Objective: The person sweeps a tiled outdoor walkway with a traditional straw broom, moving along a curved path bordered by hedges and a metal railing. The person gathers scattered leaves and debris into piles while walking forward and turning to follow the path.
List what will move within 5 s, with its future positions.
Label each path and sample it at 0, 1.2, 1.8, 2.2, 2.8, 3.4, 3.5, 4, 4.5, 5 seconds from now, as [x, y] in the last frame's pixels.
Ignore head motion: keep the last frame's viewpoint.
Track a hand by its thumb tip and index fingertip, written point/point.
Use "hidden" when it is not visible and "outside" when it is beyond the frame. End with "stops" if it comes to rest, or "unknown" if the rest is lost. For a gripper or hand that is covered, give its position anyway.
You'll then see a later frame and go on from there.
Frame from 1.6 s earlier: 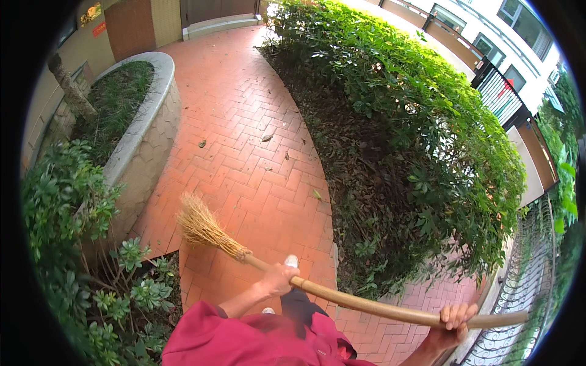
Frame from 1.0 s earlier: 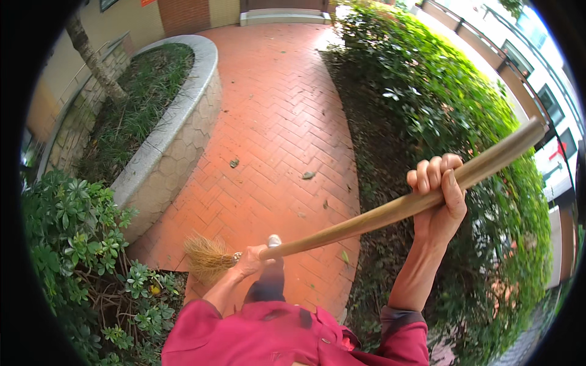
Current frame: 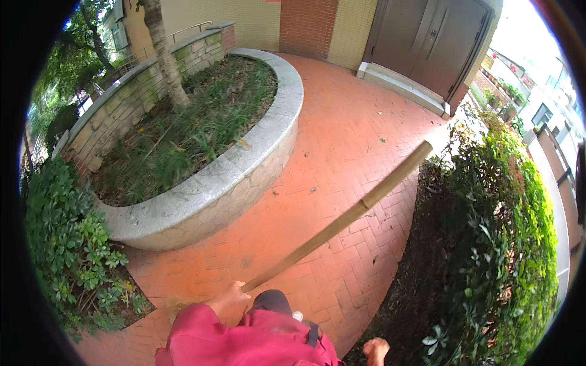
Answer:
straw broom with bamboo handle: [293, 259] [351, 112] [397, 90] [411, 95] [419, 89] [411, 72] [409, 70] [429, 72] [450, 82] [440, 73]
left hand: [252, 298]/[245, 294] [347, 139]/[343, 137] [385, 98]/[383, 99] [410, 95]/[411, 96] [419, 90]/[420, 91] [404, 83]/[404, 83] [400, 79]/[401, 79] [426, 75]/[428, 76] [450, 90]/[450, 91] [436, 80]/[437, 80]
right hand: [371, 341]/[372, 346] [424, 178]/[424, 177] [416, 147]/[416, 148] [445, 92]/[443, 91] [459, 67]/[458, 68] [439, 65]/[439, 66] [437, 67]/[437, 68] [459, 63]/[459, 64] [462, 73]/[460, 73] [465, 72]/[464, 72]

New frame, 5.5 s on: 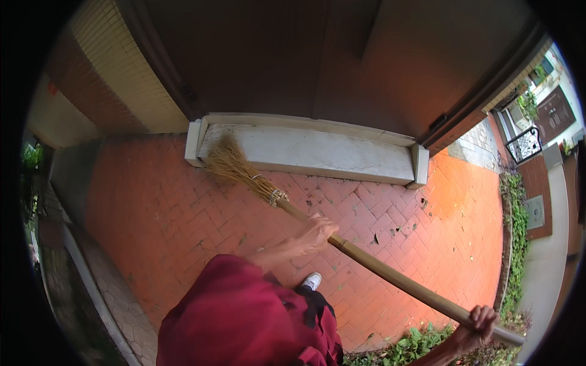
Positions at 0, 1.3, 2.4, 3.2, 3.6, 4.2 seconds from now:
straw broom with bamboo handle: [337, 242] [358, 311] [285, 285] [160, 255] [168, 172] [135, 166]
left hand: [325, 232]/[329, 233] [348, 304]/[346, 301] [288, 283]/[285, 280] [188, 256]/[185, 252] [193, 178]/[195, 173] [150, 185]/[148, 185]

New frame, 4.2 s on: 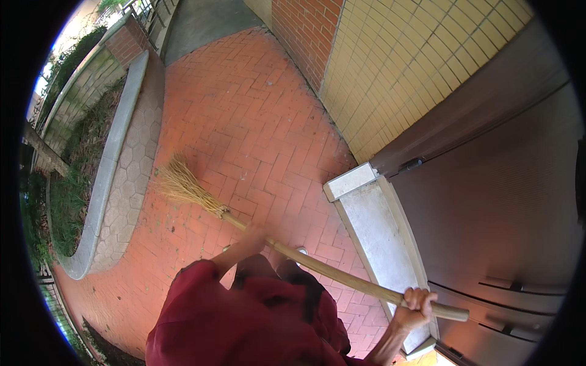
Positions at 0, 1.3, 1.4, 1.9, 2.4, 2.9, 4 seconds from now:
straw broom with bamboo handle: [284, 249] [333, 99] [335, 96] [276, 67] [270, 42] [249, 30] outside
left hand: [271, 243]/[269, 240] [347, 124]/[348, 121] [347, 123]/[348, 119] [276, 89]/[277, 86] [281, 71]/[284, 67] [254, 39]/[256, 37] [274, 7]/[276, 5]
right hand: [430, 303]/[429, 306] [557, 199]/[550, 188] [554, 175]/[547, 166] [419, 58]/[416, 58] outside outside outside

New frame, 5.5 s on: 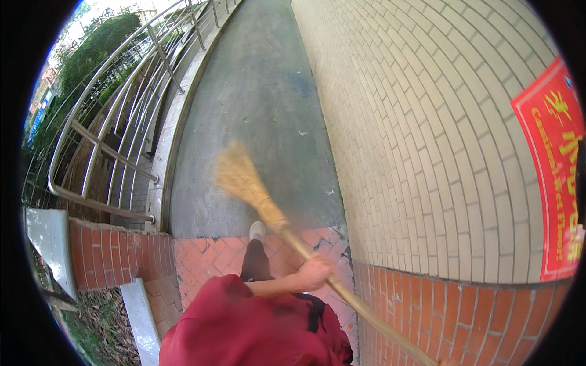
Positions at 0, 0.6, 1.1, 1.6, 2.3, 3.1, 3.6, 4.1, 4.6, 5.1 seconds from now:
straw broom with bamboo handle: [319, 270] [262, 172] [328, 123] [295, 97] [265, 64] [271, 42] [299, 23] [269, 21] [288, 17] [289, 9]
left hand: [325, 276]/[328, 274] [265, 191]/[265, 187] [332, 150]/[334, 146] [294, 117]/[296, 114] [263, 83]/[264, 81] [263, 61]/[264, 60] [302, 35]/[304, 33] [268, 32]/[270, 30] [289, 30]/[291, 29] [291, 18]/[292, 16]
right hand: outside [400, 226]/[398, 233] [441, 173]/[425, 180] [409, 111]/[402, 118] [331, 49]/[331, 52] [322, 29]/[324, 30] outside outside/[309, 1] outside outside

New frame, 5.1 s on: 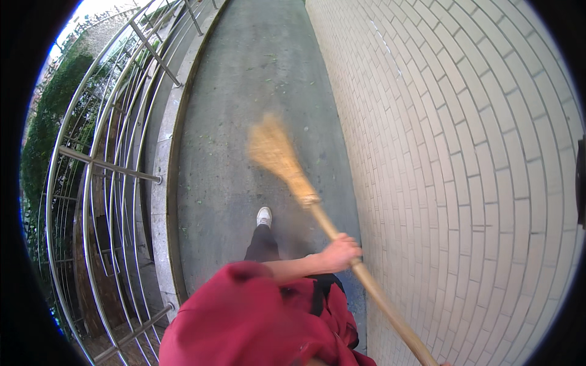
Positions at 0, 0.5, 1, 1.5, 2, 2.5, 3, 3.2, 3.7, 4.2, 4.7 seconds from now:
straw broom with bamboo handle: [351, 259] [261, 195] [343, 139] [276, 98] [324, 65] [275, 47] [297, 27] [282, 20] [298, 4] outside [247, 4]
left hand: [348, 260]/[352, 257] [268, 209]/[269, 206] [346, 160]/[349, 158] [269, 123]/[271, 121] [329, 89]/[331, 85] [277, 62]/[278, 60] [299, 49]/[301, 46] [281, 41]/[282, 38] [305, 20]/[306, 18] [270, 4]/[270, 2] [253, 16]/[254, 15]
right hand: outside [412, 265]/[414, 271] [483, 279]/[465, 290] [398, 107]/[401, 107] [411, 41]/[400, 50] [369, 27]/[368, 29] outside outside outside outside outside

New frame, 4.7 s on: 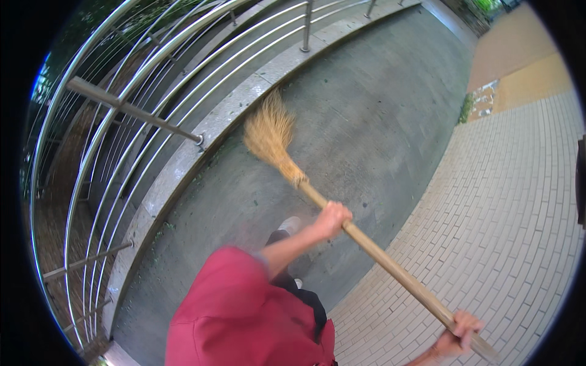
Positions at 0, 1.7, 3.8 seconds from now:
straw broom with bamboo handle: [348, 225] [309, 326] outside
left hand: [342, 223]/[346, 223] [337, 334]/[337, 330] outside

